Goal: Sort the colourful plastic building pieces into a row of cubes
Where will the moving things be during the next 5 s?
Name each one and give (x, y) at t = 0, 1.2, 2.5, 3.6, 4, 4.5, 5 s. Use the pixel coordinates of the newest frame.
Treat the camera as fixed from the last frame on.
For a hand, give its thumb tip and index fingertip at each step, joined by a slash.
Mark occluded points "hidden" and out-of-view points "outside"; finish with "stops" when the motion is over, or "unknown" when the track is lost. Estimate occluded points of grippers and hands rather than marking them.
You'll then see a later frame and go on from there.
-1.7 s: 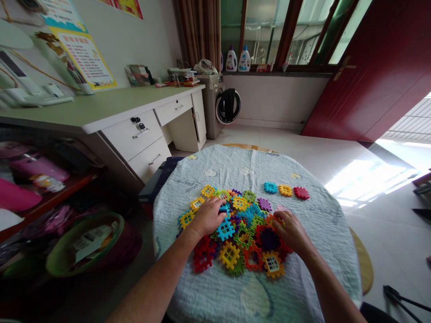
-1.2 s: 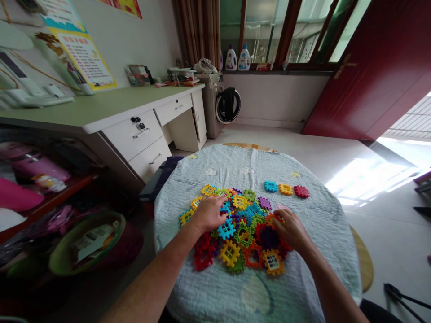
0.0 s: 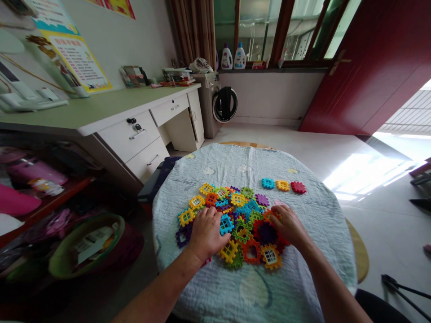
light blue plastic building piece: (226, 224) (271, 180) stops
left hand: (228, 234)/(222, 220) (271, 188)/(269, 177) (236, 184)/(235, 176) (192, 203)/(198, 198) (204, 198)/(204, 193) (194, 210)/(195, 200) (198, 199)/(199, 198)
right hand: (271, 215)/(270, 214) (279, 209)/(277, 205) (281, 209)/(278, 207) (283, 206)/(281, 213) stops

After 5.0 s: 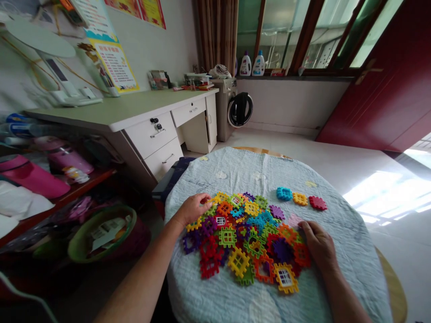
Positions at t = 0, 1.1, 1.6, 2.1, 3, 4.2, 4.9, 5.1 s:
yellow plastic building piece: (194, 223) (194, 220) (194, 211) (215, 204) (230, 205) (242, 211) stops
left hand: (211, 204)/(211, 202) (192, 230)/(200, 215) (192, 220)/(200, 206) (211, 211)/(219, 197) (228, 214)/(233, 200) (206, 197)/(206, 195) stops
right hand: (302, 223)/(298, 226) (301, 224)/(298, 227) (301, 224)/(298, 227) (301, 224)/(298, 227) (301, 223)/(299, 227) (240, 218)/(237, 202) (240, 219)/(238, 202) (242, 218)/(240, 205)

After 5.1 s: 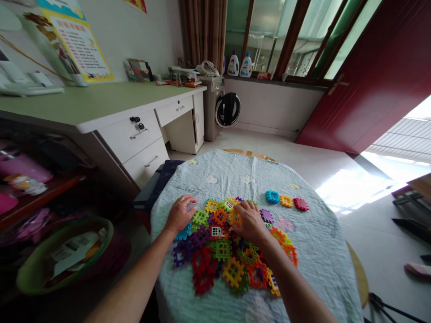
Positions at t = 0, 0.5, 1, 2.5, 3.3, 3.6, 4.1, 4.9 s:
yellow plastic building piece: (235, 218) (293, 199) (285, 199) stops
left hand: (195, 206)/(196, 203) (195, 206)/(195, 204) (194, 205)/(195, 204) (229, 208)/(228, 200) (236, 223)/(239, 206) (254, 206)/(254, 201) (264, 226)/(264, 216) (197, 221)/(202, 204)
right hand: (235, 225)/(233, 211) (289, 204)/(289, 194) (284, 205)/(282, 196) (289, 226)/(286, 223) stops

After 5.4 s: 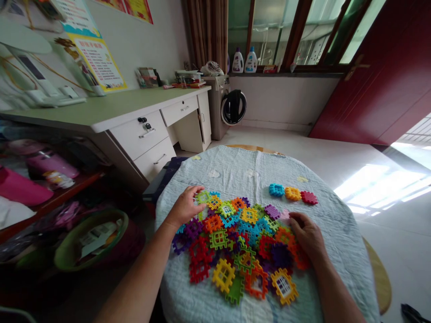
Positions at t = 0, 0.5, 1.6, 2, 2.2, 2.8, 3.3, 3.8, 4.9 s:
green plastic building piece: (201, 197) (237, 208) (260, 209) (258, 206) (258, 208) (256, 206) (234, 204) (233, 206) (257, 186)
left hand: (204, 205)/(205, 191) (233, 216)/(242, 201) (197, 201)/(197, 194) (196, 201)/(196, 194) (196, 202)/(196, 195) (197, 201)/(196, 195) (196, 197)/(195, 195) stops
right hand: (290, 219)/(288, 216) (289, 218)/(285, 216) (267, 213)/(264, 208) (258, 214)/(258, 205) (256, 216)/(258, 206) (258, 214)/(260, 206) (237, 213)/(229, 199) (235, 213)/(230, 202) (259, 195)/(255, 186)

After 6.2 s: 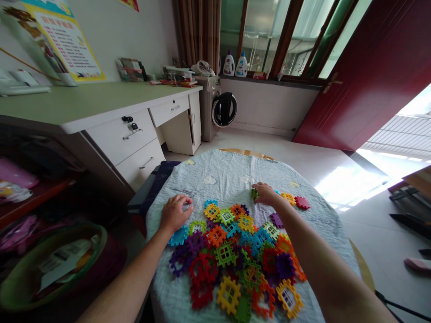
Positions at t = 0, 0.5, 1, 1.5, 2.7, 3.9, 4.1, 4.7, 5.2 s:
solid purple plastic building piece: (277, 220) (277, 220) (279, 221) (279, 220) (282, 221) (273, 219) (262, 220) (259, 231) hidden
purple plastic window piece: hidden hidden hidden hidden hidden (224, 226) (256, 229) (265, 232) (247, 198)
left hand: (191, 207)/(190, 205) (191, 207)/(190, 204) (191, 206)/(189, 204) (191, 206)/(189, 204) (192, 202)/(191, 202) (218, 231)/(233, 209) (247, 234)/(261, 209) (253, 237)/(269, 216) (243, 205)/(248, 188)
right hand: (257, 201)/(251, 188) (279, 223)/(276, 214) (284, 227)/(280, 219) (284, 227)/(279, 219) (279, 226)/(280, 216) (277, 218)/(274, 214) (265, 225)/(263, 215) (264, 233)/(255, 217) (276, 222)/(273, 210)

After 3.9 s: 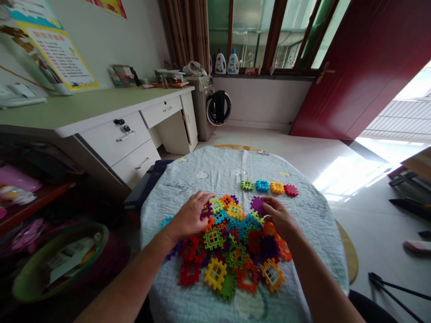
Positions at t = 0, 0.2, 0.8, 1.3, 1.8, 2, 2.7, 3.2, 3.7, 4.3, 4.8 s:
solid purple plastic building piece: (259, 205) (248, 207) (242, 216) hidden hidden hidden hidden hidden hidden hidden hidden
purple plastic window piece: (205, 210) (233, 210) (243, 213) (232, 186) stops
orange plastic building piece: (228, 200) (228, 200) (228, 200) (228, 200) (228, 200) (228, 200) (228, 200) (227, 200) (214, 193) (206, 199) (206, 204)
orange plastic building piece: hidden hidden hidden hidden (271, 229) (271, 229) (271, 229) (271, 229) (271, 229) (272, 226) (270, 218)
left hand: (205, 218)/(218, 197) (231, 219)/(242, 195) (237, 222)/(250, 201) (231, 195)/(236, 179) (232, 187)/(237, 178) (231, 190)/(235, 180) (227, 191)/(233, 181) (224, 207)/(231, 199) (213, 194)/(215, 189) (211, 204)/(211, 194) (209, 205)/(208, 195)
right hand: (261, 204)/(260, 201) (249, 210)/(249, 202) (246, 217)/(239, 204) (259, 207)/(259, 198) (265, 209)/(261, 203) (265, 209)/(261, 204) (267, 209)/(265, 204) (266, 211)/(264, 206) (272, 213)/(269, 208) (271, 223)/(268, 222) (265, 224)/(264, 212)

